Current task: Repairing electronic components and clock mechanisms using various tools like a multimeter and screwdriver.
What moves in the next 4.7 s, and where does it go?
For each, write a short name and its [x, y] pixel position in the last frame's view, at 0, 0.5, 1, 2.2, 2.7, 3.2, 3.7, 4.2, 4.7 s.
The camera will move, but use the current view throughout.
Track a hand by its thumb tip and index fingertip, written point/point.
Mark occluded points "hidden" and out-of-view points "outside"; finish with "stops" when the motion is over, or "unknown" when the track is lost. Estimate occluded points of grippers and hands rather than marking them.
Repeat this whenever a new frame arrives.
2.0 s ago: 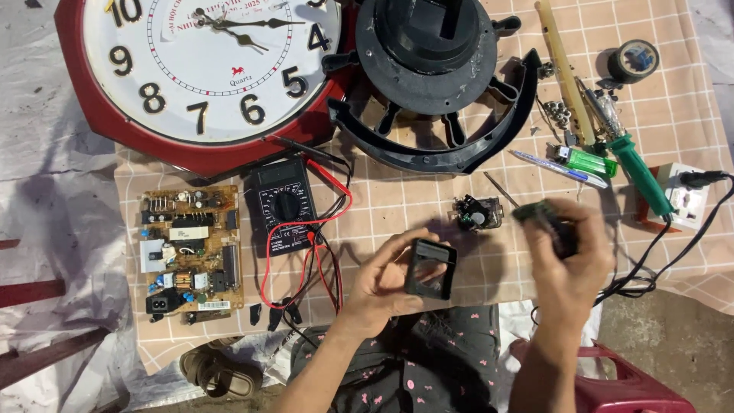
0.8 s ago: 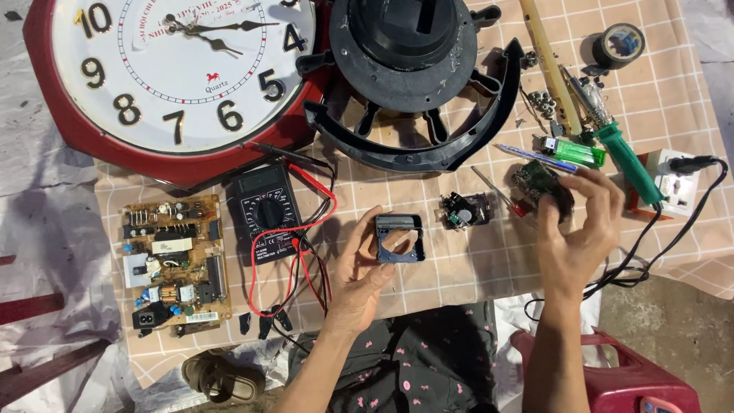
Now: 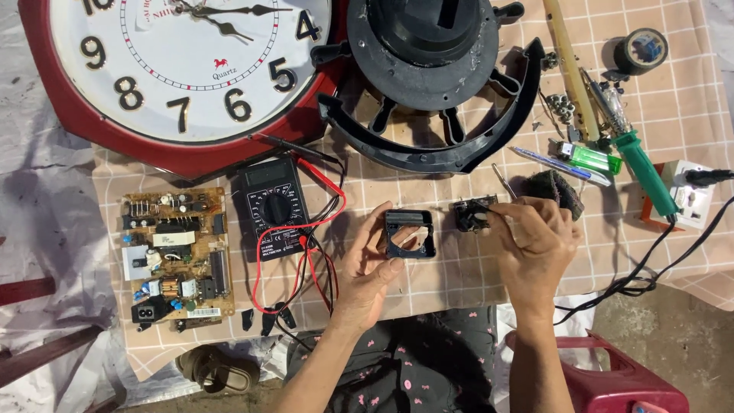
black square clock movement case: [409, 234] [410, 234] [413, 236] [436, 256] [430, 253] [424, 253] [426, 255] [434, 261] [448, 266]
small black plate with white gear: [474, 212] [506, 232] [506, 250] [445, 270] [434, 268] [431, 267] [432, 268] [436, 274] [451, 281]
left hand: [403, 266]/[384, 208] [404, 264]/[386, 206] [406, 264]/[392, 204] [426, 284]/[418, 223] [423, 275]/[416, 227] [413, 260]/[409, 238] [416, 257]/[410, 237] [426, 265]/[424, 238] [445, 301]/[440, 234]
right hand: [494, 213]/[495, 210] [516, 231]/[520, 222] [516, 254]/[518, 238] [462, 267]/[465, 253] [449, 263]/[451, 256] [443, 260]/[442, 253] [470, 274]/[473, 260] [441, 292]/[449, 263] [460, 294]/[461, 269]

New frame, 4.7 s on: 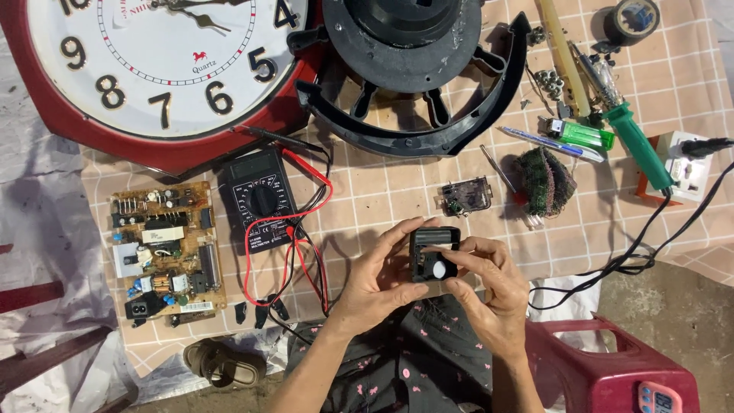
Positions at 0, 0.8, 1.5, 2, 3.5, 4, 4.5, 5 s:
black square clock movement case: [435, 252] [403, 232] [409, 233] [413, 234] [406, 225] stops
small black plate with white gear: [435, 267] [404, 243] [411, 245] [415, 245] [409, 235] stops
tiny white gear on metal pin: hidden hidden [477, 204] [493, 215] [514, 215] [511, 218] [514, 216] [520, 218]
left hand: [430, 287]/[424, 220] [400, 263]/[379, 203] [405, 265]/[388, 202] [410, 267]/[391, 208] [400, 255]/[378, 196] [399, 260]/[376, 201] [405, 259]/[383, 202] [407, 261]/[383, 204]
right hand: [448, 280]/[449, 255] [511, 226]/[508, 216] [487, 199]/[482, 197] [498, 215]/[501, 213] [518, 215]/[522, 215] [515, 218]/[520, 212] [522, 218]/[525, 212] [524, 222]/[529, 214]

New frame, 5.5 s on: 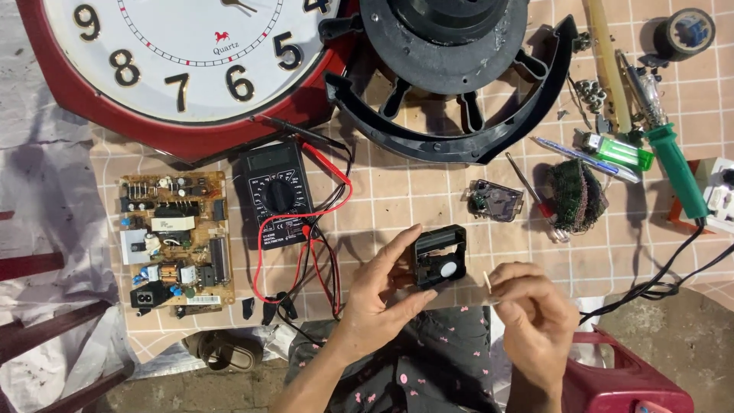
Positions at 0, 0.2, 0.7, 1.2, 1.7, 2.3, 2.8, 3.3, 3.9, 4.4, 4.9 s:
black square clock movement case: [439, 256] [446, 261] [453, 267] [459, 274] [460, 276] [458, 272] [456, 276] [457, 276] [457, 277] [452, 283] [454, 285]
small black plate with white gear: [442, 268] [448, 274] [457, 279] [461, 287] [461, 289] [463, 280] [460, 289] [460, 288] [457, 294] stops
tiny white gear on metal pin: [487, 285] [483, 300] [497, 305] [482, 309] [475, 308] [475, 300] [489, 310] [482, 308] [476, 304] [489, 317] [482, 318]
left hand: [435, 294]/[417, 229] [439, 301]/[422, 235] [447, 306]/[431, 238] [452, 313]/[437, 246] [453, 315]/[439, 251] [449, 310]/[446, 260] [449, 313]/[435, 247] [450, 315]/[437, 254] [448, 311]/[451, 268] [444, 323]/[433, 251] [446, 325]/[437, 266]
right hand: [499, 302]/[499, 296] [494, 297]/[490, 305] [508, 305]/[500, 303] [495, 305]/[483, 308] [491, 305]/[478, 305] [486, 293]/[478, 298] [497, 304]/[489, 309] [493, 303]/[484, 304] [490, 294]/[479, 301] [498, 310]/[487, 314] [493, 314]/[483, 316]

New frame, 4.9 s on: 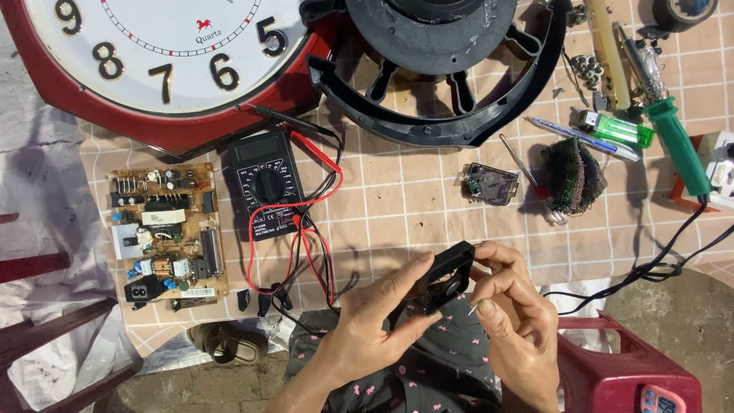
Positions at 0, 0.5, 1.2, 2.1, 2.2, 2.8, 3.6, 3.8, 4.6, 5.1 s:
black square clock movement case: [444, 275] [448, 276] [442, 274] [443, 278] [443, 278] [443, 282] [447, 282] [449, 283] [449, 275] [440, 255]
small black plate with white gear: [446, 287] [445, 288] [444, 290] [446, 294] [446, 295] [445, 300] [449, 296] [452, 297] [453, 286] [441, 267]
tiny white gear on metal pin: [473, 309] [468, 304] [482, 312] [480, 313] [480, 313] [485, 323] [479, 326] [479, 326] [468, 308] [482, 288]
left hand: [438, 316]/[426, 257] [439, 313]/[438, 272] [433, 316]/[419, 245] [437, 321]/[421, 251] [438, 321]/[420, 248] [436, 324]/[419, 244] [440, 324]/[423, 248] [443, 326]/[425, 251] [442, 319]/[429, 259] [430, 290]/[425, 249]
right hand: [483, 304]/[475, 306] [479, 296]/[470, 302] [493, 305]/[484, 311] [488, 308]/[482, 313] [489, 308]/[483, 314] [493, 314]/[487, 320] [488, 320]/[481, 321] [489, 317]/[483, 321] [480, 304]/[473, 307] [489, 284]/[485, 289]

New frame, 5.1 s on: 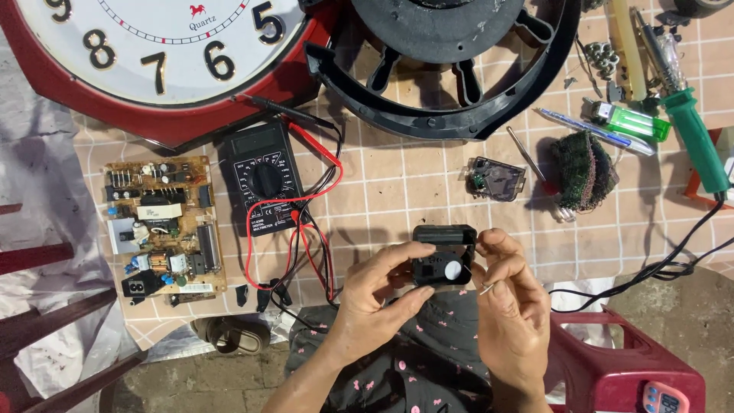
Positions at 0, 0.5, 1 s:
tiny white gear on metal pin: [486, 288] [477, 288] [471, 284]
left hand: [432, 289]/[428, 247] [425, 277]/[423, 261] [427, 261]/[427, 253]
right hand: [493, 284]/[489, 289] [486, 285]/[479, 286] [482, 281]/[474, 282]

